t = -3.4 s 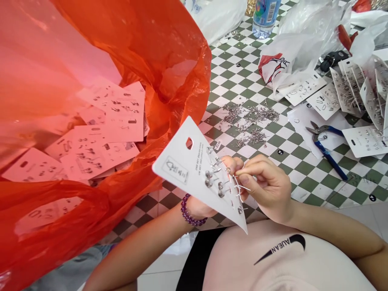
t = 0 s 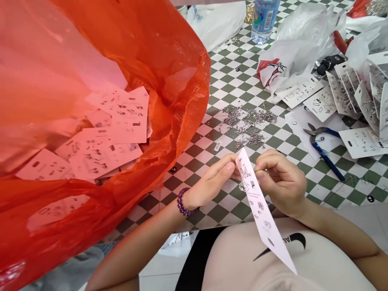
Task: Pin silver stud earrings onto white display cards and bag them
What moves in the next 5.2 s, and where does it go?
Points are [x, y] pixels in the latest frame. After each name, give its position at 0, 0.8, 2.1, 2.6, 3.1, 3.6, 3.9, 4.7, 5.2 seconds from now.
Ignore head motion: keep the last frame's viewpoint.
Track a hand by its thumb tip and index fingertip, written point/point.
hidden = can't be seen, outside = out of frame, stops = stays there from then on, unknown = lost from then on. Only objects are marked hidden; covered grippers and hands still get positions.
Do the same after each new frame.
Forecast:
white display card with silver earrings: [261, 206] [240, 173] [240, 175] [240, 174] [230, 194] [228, 195] [231, 195] [229, 196] [230, 200]
left hand: [233, 163]/[249, 165] [231, 161]/[235, 164] [231, 162]/[233, 164] [233, 164]/[234, 162] [232, 180]/[235, 172] [230, 178]/[234, 173] [233, 177]/[235, 174] [230, 178]/[234, 173] [230, 181]/[235, 175]
right hand: [253, 172]/[254, 178] [250, 178]/[250, 181] [251, 177]/[250, 180] [249, 179]/[247, 179] [244, 180]/[249, 165] [246, 182]/[250, 173] [242, 182]/[247, 171] [244, 181]/[250, 168] [243, 184]/[256, 172]

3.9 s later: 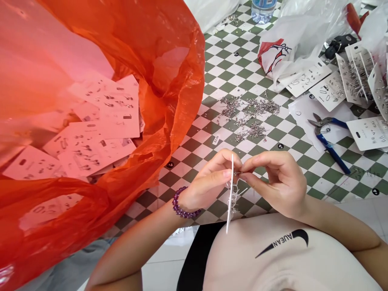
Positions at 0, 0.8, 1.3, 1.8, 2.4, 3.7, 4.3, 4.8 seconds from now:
white display card with silver earrings: [231, 192] [229, 194] [230, 198] [232, 200] [237, 201] [238, 209] [239, 206] [224, 193]
left hand: [233, 173]/[235, 170] [230, 174]/[234, 169] [230, 178]/[235, 171] [232, 180]/[236, 172] [233, 183]/[231, 179] [234, 189]/[228, 183] [238, 188]/[233, 181] [228, 178]/[231, 172]
right hand: [243, 178]/[248, 167] [246, 177]/[252, 163] [244, 181]/[258, 168] [243, 178]/[260, 170] [243, 179]/[263, 175] [243, 180]/[243, 184] [241, 182]/[243, 187] [247, 178]/[240, 180]

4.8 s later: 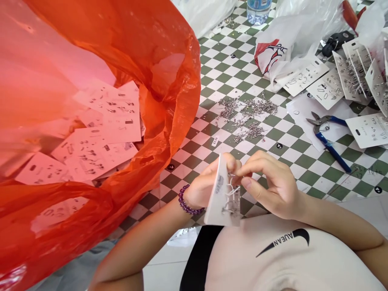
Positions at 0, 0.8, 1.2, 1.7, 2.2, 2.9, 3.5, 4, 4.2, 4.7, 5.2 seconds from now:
white display card with silver earrings: [222, 194] [204, 176] [203, 176] [205, 173] [204, 173] [208, 174] [230, 156] [268, 137] [273, 141] [266, 162] [267, 163]
left hand: [226, 179]/[229, 173] [210, 159]/[223, 156] [204, 158]/[223, 156] [210, 155]/[219, 153] [210, 153]/[222, 154] [214, 154]/[220, 149] [227, 150]/[238, 151] [237, 156]/[238, 168] [233, 153]/[232, 165] [250, 173]/[244, 172] [247, 173]/[240, 183]
right hand: [245, 179]/[238, 181] [284, 146]/[288, 187] [280, 159]/[291, 190] unknown

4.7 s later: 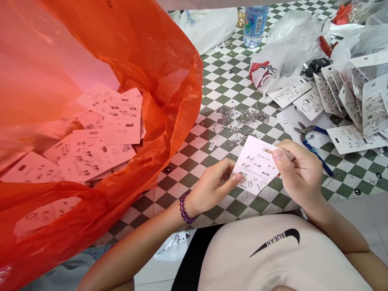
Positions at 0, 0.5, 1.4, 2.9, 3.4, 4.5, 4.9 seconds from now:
white display card with silver earrings: [257, 164] [258, 165] [259, 165] [255, 165] [254, 165] [217, 133] [229, 141]
left hand: [243, 175]/[238, 175] [240, 175]/[234, 185] [239, 176]/[236, 177] [249, 188]/[230, 187] [246, 187]/[229, 188] [235, 165]/[229, 160] [239, 171]/[235, 163]
right hand: [276, 151]/[276, 166] [272, 147]/[273, 161] [274, 146]/[270, 159] [272, 148]/[268, 158] [270, 148]/[268, 159] [258, 162]/[252, 170] [249, 172]/[251, 146]

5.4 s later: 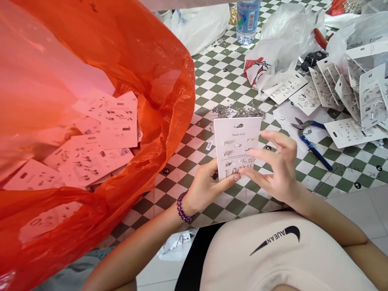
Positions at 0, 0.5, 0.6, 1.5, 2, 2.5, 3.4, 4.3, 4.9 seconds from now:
white display card with silver earrings: [236, 146] [238, 147] [239, 147] [232, 144] [231, 142] [230, 142] [235, 145] stops
left hand: [240, 176]/[240, 164] [240, 174]/[238, 165] [239, 174]/[235, 167] [236, 169]/[235, 158] [236, 170]/[234, 158] [236, 169]/[234, 157] [236, 171]/[233, 166] [236, 171]/[234, 159] [235, 170]/[234, 161]
right hand: [242, 167]/[247, 154] [241, 166]/[242, 163] [242, 165]/[242, 163] [249, 157]/[247, 155] [252, 153]/[247, 152] [251, 153]/[248, 153] [246, 158]/[251, 143] [248, 159]/[238, 154] [247, 157]/[239, 155]

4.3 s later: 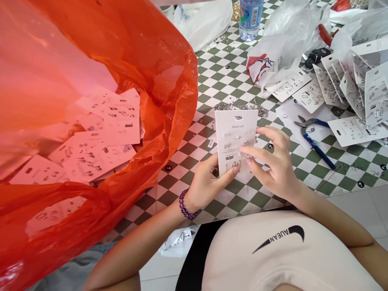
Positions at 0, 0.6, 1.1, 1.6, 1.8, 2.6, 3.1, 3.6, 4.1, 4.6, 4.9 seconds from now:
left hand: [238, 168]/[237, 157] [237, 167]/[236, 158] [237, 168]/[236, 162] [237, 168]/[232, 166] [237, 169]/[232, 166] [237, 168]/[232, 167] [238, 170]/[231, 167] [238, 169]/[231, 169] [236, 166]/[231, 163] [238, 167]/[230, 166] [238, 169]/[229, 169]
right hand: [251, 156]/[240, 151] [250, 154]/[242, 152] [247, 156]/[238, 152] [247, 154]/[243, 155] [247, 153]/[246, 157] [245, 154]/[246, 154] [249, 154]/[246, 154] [247, 156]/[249, 155] [250, 153]/[248, 152] [251, 152]/[250, 152] [254, 151]/[251, 152]

